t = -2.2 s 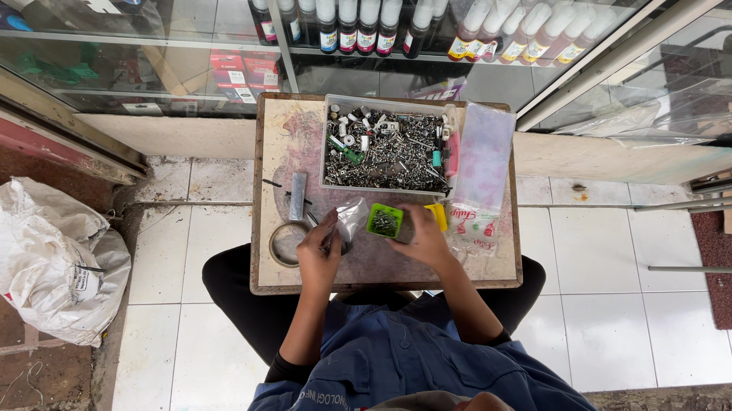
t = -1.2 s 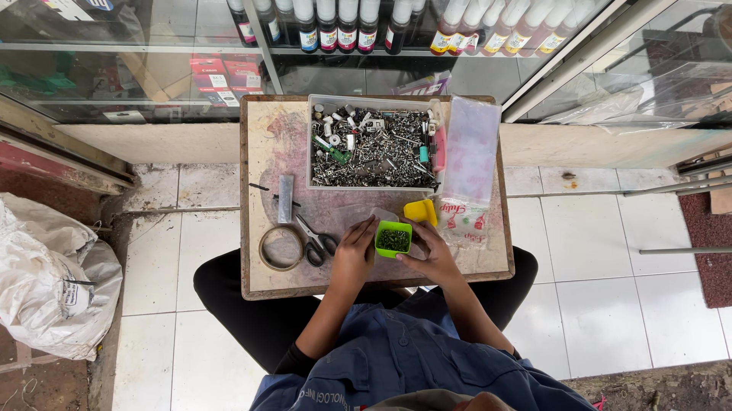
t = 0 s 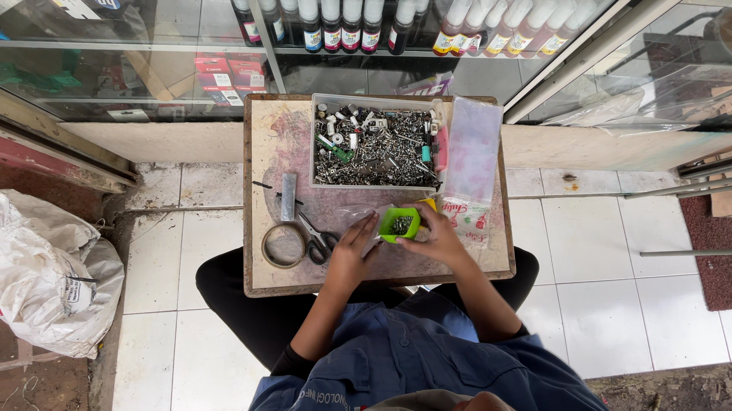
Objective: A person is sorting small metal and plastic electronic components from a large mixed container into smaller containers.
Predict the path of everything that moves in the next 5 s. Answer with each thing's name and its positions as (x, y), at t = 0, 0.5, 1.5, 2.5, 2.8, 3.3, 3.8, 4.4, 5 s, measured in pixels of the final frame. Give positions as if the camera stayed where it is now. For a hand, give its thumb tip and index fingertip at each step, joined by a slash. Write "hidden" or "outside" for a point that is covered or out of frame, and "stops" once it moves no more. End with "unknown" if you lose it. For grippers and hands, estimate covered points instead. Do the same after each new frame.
small green plastic cup: (399, 224) (392, 200) (378, 185) (276, 149) (291, 152) stops
small clear plastic bag: (364, 217) (361, 214) (361, 217) (349, 235) (356, 229) (353, 210) (359, 210) (375, 168) (382, 166)
left hand: (379, 243)/(380, 214) (378, 219)/(377, 202) (370, 205)/(366, 192) (341, 255)/(341, 242) (343, 233)/(344, 229) (334, 201)/(333, 198) (335, 199)/(335, 197) (375, 203)/(375, 200) (362, 206)/(359, 204)
right hand: (399, 244)/(403, 208) (387, 209)/(386, 176) (364, 180)/(373, 172) (281, 166)/(270, 133) (356, 167)/(337, 162) (374, 215)/(371, 210) (383, 200)/(380, 195) (393, 177)/(400, 152) (391, 171)/(391, 174)

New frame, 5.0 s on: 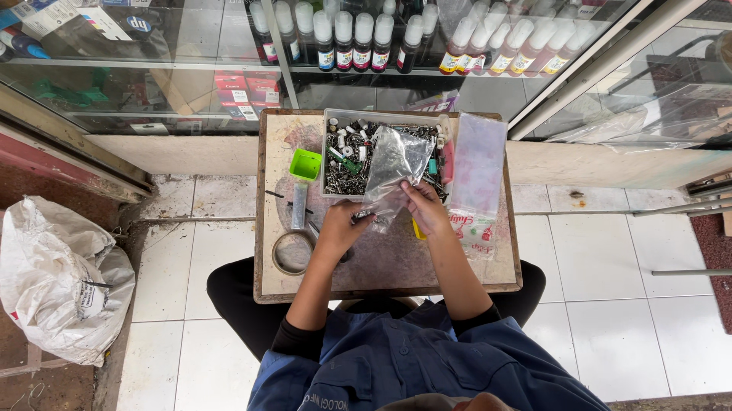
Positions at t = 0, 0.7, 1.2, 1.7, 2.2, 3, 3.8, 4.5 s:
small clear plastic bag: (392, 178) (379, 183) (370, 210) (366, 246) (370, 238) (370, 235) (365, 233) (376, 241)
left hand: (372, 216)/(369, 214) (366, 215)/(370, 219) (358, 221)/(358, 217) (348, 262)/(356, 250) (354, 245)/(351, 248) (363, 242)/(362, 234) (363, 248)/(344, 230) (362, 231)/(364, 226)
right hand: (400, 183)/(400, 185) (385, 218)/(380, 209) (380, 222)/(377, 218) (378, 275)/(378, 262) (388, 248)/(379, 243) (381, 226)/(389, 228) (376, 241)/(380, 232) (384, 242)/(383, 226)

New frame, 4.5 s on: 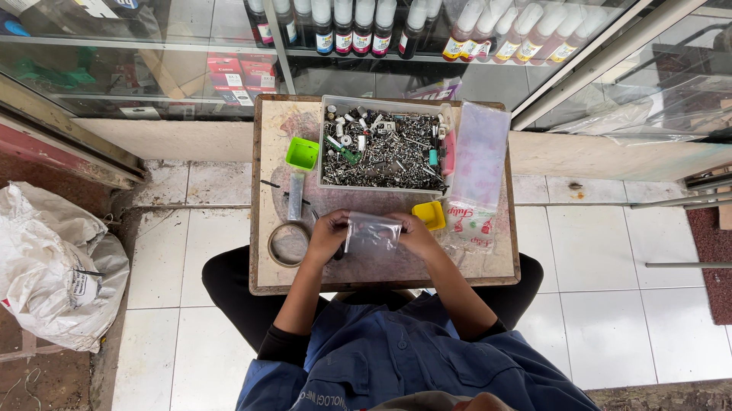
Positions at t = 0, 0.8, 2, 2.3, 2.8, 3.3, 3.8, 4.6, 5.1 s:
small clear plastic bag: (373, 234) (366, 240) (361, 218) (365, 219) (368, 220) (370, 218) (375, 216) (379, 232) (378, 232)
left hand: (359, 224)/(361, 218) (344, 233)/(341, 225) (360, 247)/(336, 232) (362, 244)/(340, 228) (357, 243)/(345, 229) (357, 240)/(351, 225) (365, 231)/(365, 227) (370, 226)/(371, 226) (373, 237)/(371, 221)
right hand: (381, 235)/(381, 219) (384, 235)/(380, 231) (383, 242)/(392, 227) (385, 237)/(391, 227) (380, 237)/(390, 224) (375, 234)/(377, 221) (388, 229)/(386, 224) (388, 240)/(386, 225) (393, 237)/(391, 232)

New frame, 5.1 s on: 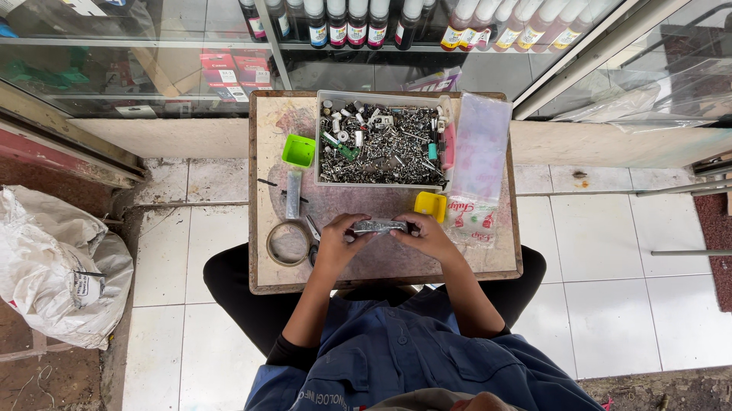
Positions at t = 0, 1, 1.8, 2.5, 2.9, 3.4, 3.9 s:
right hand: (392, 232)/(391, 227) (390, 224)/(397, 211) (385, 225)/(385, 210) stops

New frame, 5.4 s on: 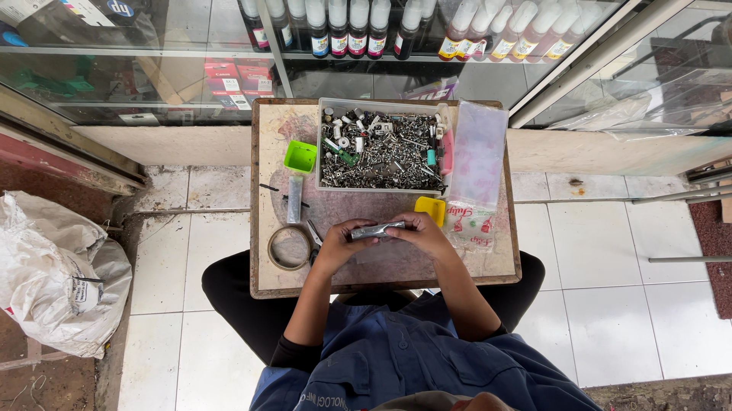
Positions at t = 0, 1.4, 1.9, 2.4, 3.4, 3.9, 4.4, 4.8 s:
small clear plastic bag: (377, 231) (375, 229) (365, 221) (363, 217) (367, 221) stops
roll of clear tape: (291, 248) (291, 248) (291, 248) (287, 241) (382, 221) (387, 236) stops
left hand: (379, 237)/(376, 224) (374, 237)/(371, 229) (357, 228)/(340, 219) (305, 259)/(290, 245) (385, 240)/(383, 233) (386, 245)/(385, 241) (375, 241)/(378, 240) (368, 237)/(376, 234)
right hand: (388, 231)/(387, 224) (384, 231)/(384, 221) (379, 223)/(382, 210) (353, 232)/(348, 225) (400, 226)/(398, 217) (400, 232)/(396, 226) (402, 228)/(396, 224) (393, 242)/(393, 228)

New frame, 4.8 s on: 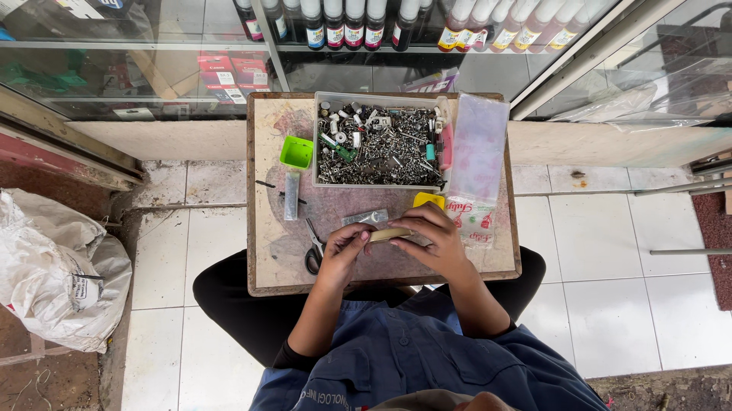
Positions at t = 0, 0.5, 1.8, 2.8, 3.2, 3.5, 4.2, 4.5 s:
roll of clear tape: (390, 234) (389, 235) (364, 238) (363, 241) (370, 219) (382, 228) stops
left hand: (367, 232)/(375, 229) (372, 234)/(378, 232) (355, 211)/(361, 227) (362, 206)/(362, 219) (388, 236)/(373, 214) (384, 238)/(386, 216) (379, 234)/(382, 223) (390, 232)/(391, 216)
right hand: (392, 238)/(391, 223) (392, 236)/(392, 227) (381, 229)/(380, 219) (385, 220)/(384, 221) (389, 218)/(390, 219) (394, 226)/(392, 221) (404, 220)/(403, 218) (398, 235)/(397, 229)

